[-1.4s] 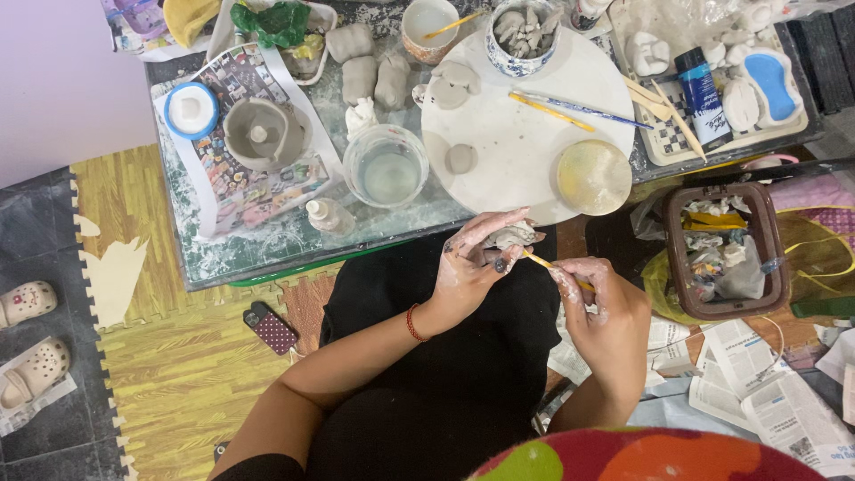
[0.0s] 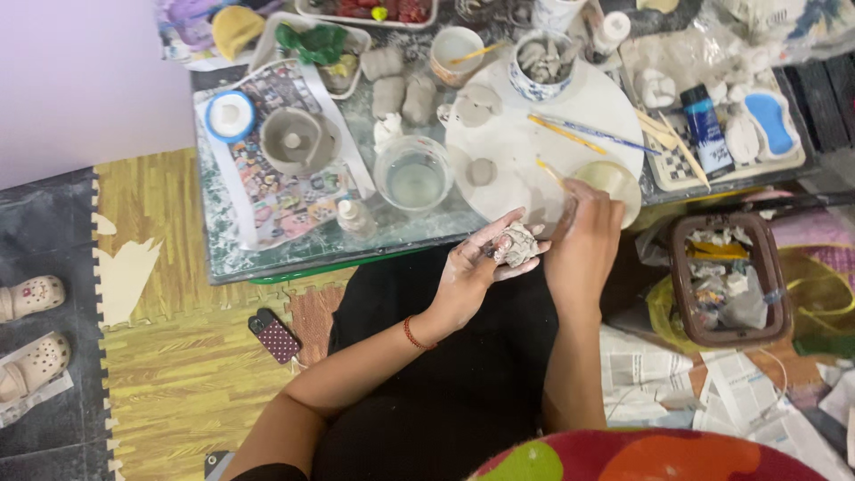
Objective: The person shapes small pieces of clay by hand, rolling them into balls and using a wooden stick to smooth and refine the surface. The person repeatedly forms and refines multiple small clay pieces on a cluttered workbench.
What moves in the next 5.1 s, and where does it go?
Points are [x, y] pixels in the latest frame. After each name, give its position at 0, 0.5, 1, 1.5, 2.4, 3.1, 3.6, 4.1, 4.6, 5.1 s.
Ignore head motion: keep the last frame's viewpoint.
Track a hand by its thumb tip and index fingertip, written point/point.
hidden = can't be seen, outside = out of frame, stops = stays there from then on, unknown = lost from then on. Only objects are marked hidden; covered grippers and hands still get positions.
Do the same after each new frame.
grey clay lump: [517, 246] [535, 247] [544, 267] [560, 279] [539, 278] [517, 271] [539, 285] [535, 280] [529, 266] [497, 254]
yellow sculpting tool: [557, 180] [541, 170] stops
left hand: [505, 252]/[520, 210] [516, 262]/[533, 209] [547, 281]/[568, 233] [547, 280]/[585, 233] [525, 230]/[568, 261] [505, 217]/[510, 267] [525, 251]/[552, 229] [546, 279]/[535, 277] [518, 265]/[524, 266] [477, 264]/[491, 264]
right hand: [565, 206]/[569, 181] [591, 229]/[553, 210] [542, 277]/[574, 241] [556, 267]/[557, 245] [556, 278]/[535, 260] [520, 272]/[505, 263] [535, 288]/[541, 261] [551, 275]/[545, 268] [549, 283]/[542, 252] [518, 246]/[515, 236]

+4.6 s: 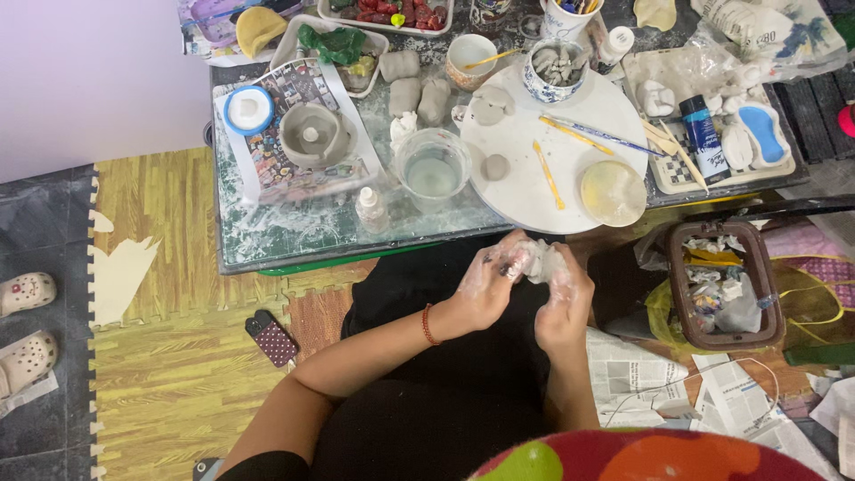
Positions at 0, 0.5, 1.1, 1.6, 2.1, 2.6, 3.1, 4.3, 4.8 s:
grey clay lump: [537, 261] [507, 249] [445, 234] [439, 231] [457, 231] [489, 249] [484, 262] [546, 252] [556, 271]
left hand: [527, 258]/[532, 262] [488, 258]/[500, 260] [432, 239]/[449, 238] [435, 237]/[447, 236] [457, 241]/[466, 234] [483, 274]/[492, 242] [485, 276]/[490, 254] [542, 278]/[542, 252] [541, 283]/[548, 266]
right hand: [557, 276]/[549, 249] [527, 242]/[523, 233] [457, 171]/[466, 151] [433, 176]/[431, 162] [470, 186]/[472, 171] [499, 273]/[513, 259] [493, 288]/[505, 268] [568, 258]/[564, 242] [539, 277]/[540, 251]

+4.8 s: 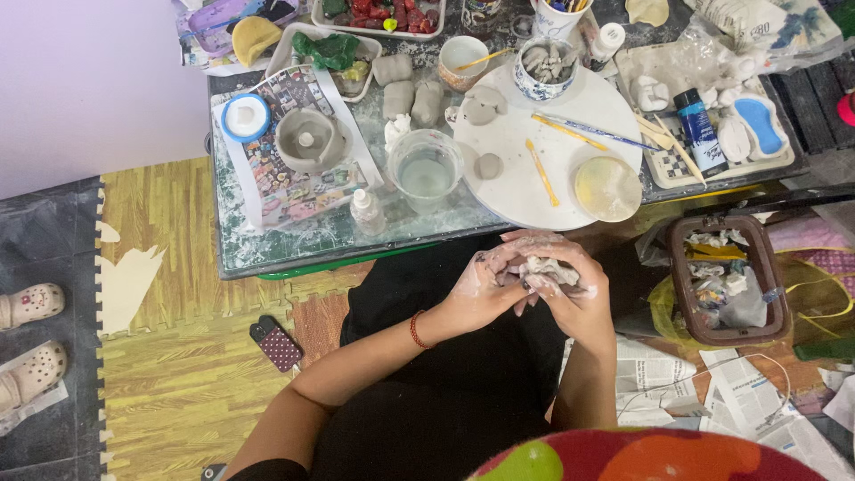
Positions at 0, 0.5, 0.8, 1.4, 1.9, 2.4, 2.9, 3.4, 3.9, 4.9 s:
grey clay lump: [549, 271] [549, 276] [551, 272] [530, 272] [541, 260] [520, 255] [529, 263] [535, 269] [554, 269] [535, 273]
left hand: [535, 284]/[543, 266] [546, 308]/[561, 277] [532, 264]/[554, 265] [525, 270]/[537, 257] [530, 279]/[545, 241] [523, 263]/[531, 227] [521, 273]/[528, 254] [526, 275]/[533, 252] [526, 273]/[540, 241] [524, 276]/[549, 227]
right hand: [531, 278]/[531, 251] [573, 257]/[548, 261] [546, 263]/[536, 226] [519, 271]/[539, 265] [538, 256]/[546, 245] [508, 269]/[539, 241] [525, 266]/[537, 261] [541, 270]/[543, 254] [574, 269]/[563, 252] [506, 296]/[523, 261]

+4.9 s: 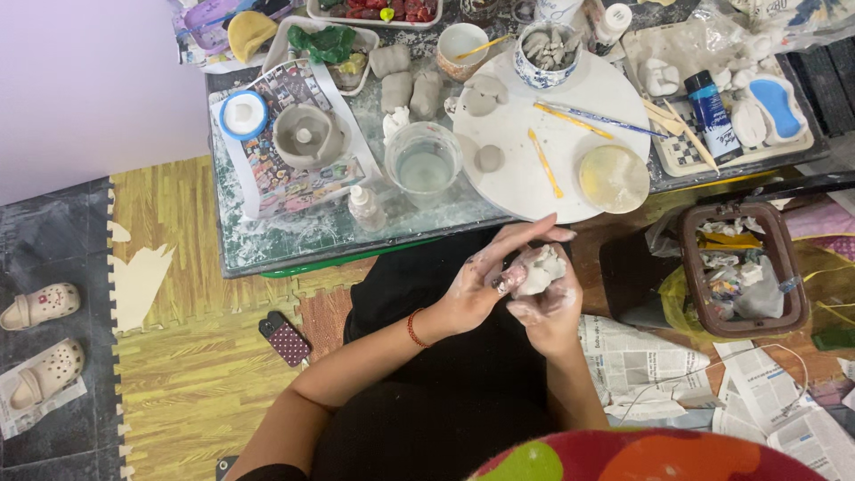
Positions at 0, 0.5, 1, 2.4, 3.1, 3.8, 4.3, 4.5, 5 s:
grey clay lump: [538, 270] [533, 279] [536, 281] [581, 290] [560, 299] [554, 269] [543, 254] [543, 259] [517, 250]
left hand: [526, 274]/[552, 222] [526, 279]/[554, 271] [520, 273]/[557, 265] [540, 285]/[539, 213] [549, 318]/[553, 290] [533, 275]/[544, 261] [527, 264]/[542, 253] [533, 268]/[545, 252] [529, 257]/[531, 239]
right hand: [510, 293]/[527, 257] [529, 287]/[524, 265] [537, 288]/[518, 270] [583, 294]/[553, 257] [558, 317]/[557, 230] [594, 280]/[542, 243] [550, 259]/[546, 228] [552, 247]/[552, 225] [516, 294]/[528, 215]

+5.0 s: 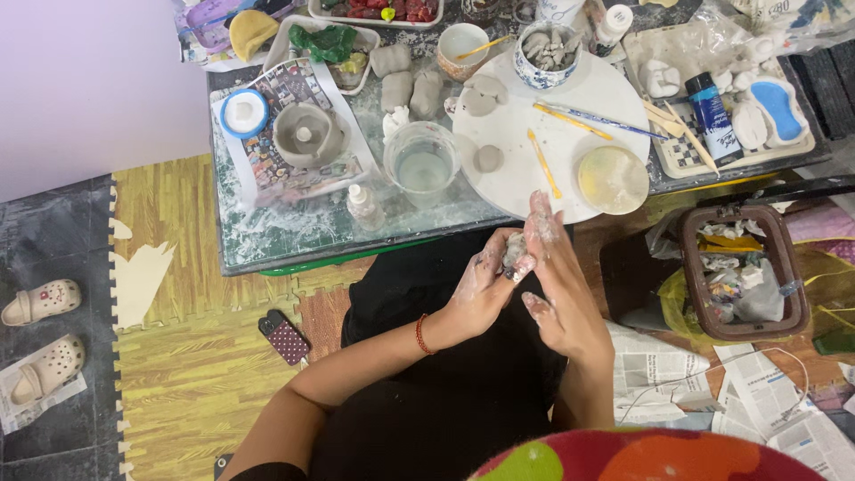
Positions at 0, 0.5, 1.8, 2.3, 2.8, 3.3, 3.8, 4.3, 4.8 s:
grey clay lump: [517, 250] [525, 253] [549, 271] [547, 253] [539, 245] [526, 246] [527, 243] [520, 244] [519, 241]
left hand: [530, 257]/[532, 239] [521, 260]/[529, 239] [536, 275]/[536, 272] [523, 264]/[531, 257] [513, 252]/[505, 239] [501, 246]/[506, 243] [410, 168]/[402, 162] [411, 151]/[411, 152] [417, 156]/[419, 151]
right hand: [516, 294]/[529, 215] [547, 283]/[595, 215] [545, 267]/[548, 276] [564, 262]/[549, 242] [549, 251]/[546, 253] [553, 249]/[531, 236] [529, 245]/[527, 212] [522, 245]/[516, 229] [524, 241]/[526, 229]

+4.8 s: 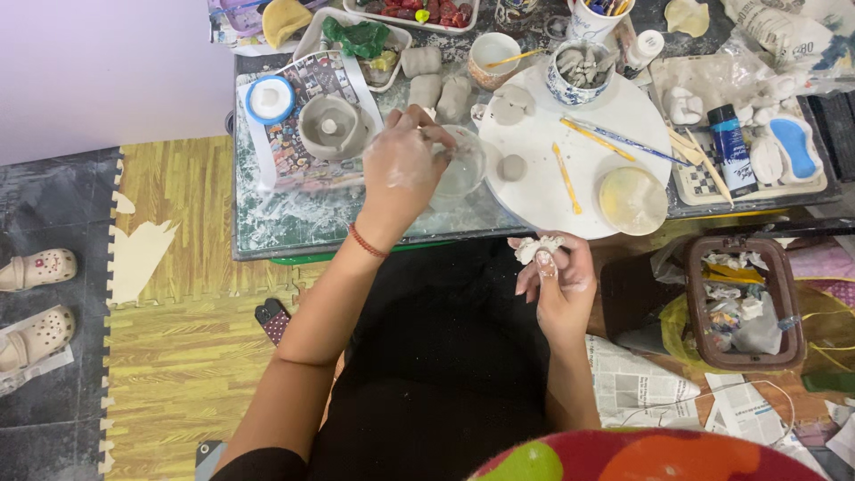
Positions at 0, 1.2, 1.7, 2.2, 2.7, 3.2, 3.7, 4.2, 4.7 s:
grey clay lump: [538, 249] [549, 242] [564, 253] [547, 268] [550, 261] [553, 263] [558, 257] [558, 271] [549, 265]
left hand: [445, 157]/[447, 152] [521, 245]/[540, 218] [534, 258]/[540, 186] [526, 253]/[560, 233] [531, 254]/[562, 237] [543, 270]/[564, 238] [547, 263]/[562, 233] [559, 281]/[582, 266] [544, 267]/[565, 257]
right hand: [543, 250]/[545, 238] [539, 234]/[570, 230] [554, 254]/[589, 251] [559, 259]/[570, 259] [532, 286]/[549, 273] [532, 277]/[588, 229] [559, 269]/[564, 253] [560, 284]/[562, 257] [561, 275]/[558, 245]

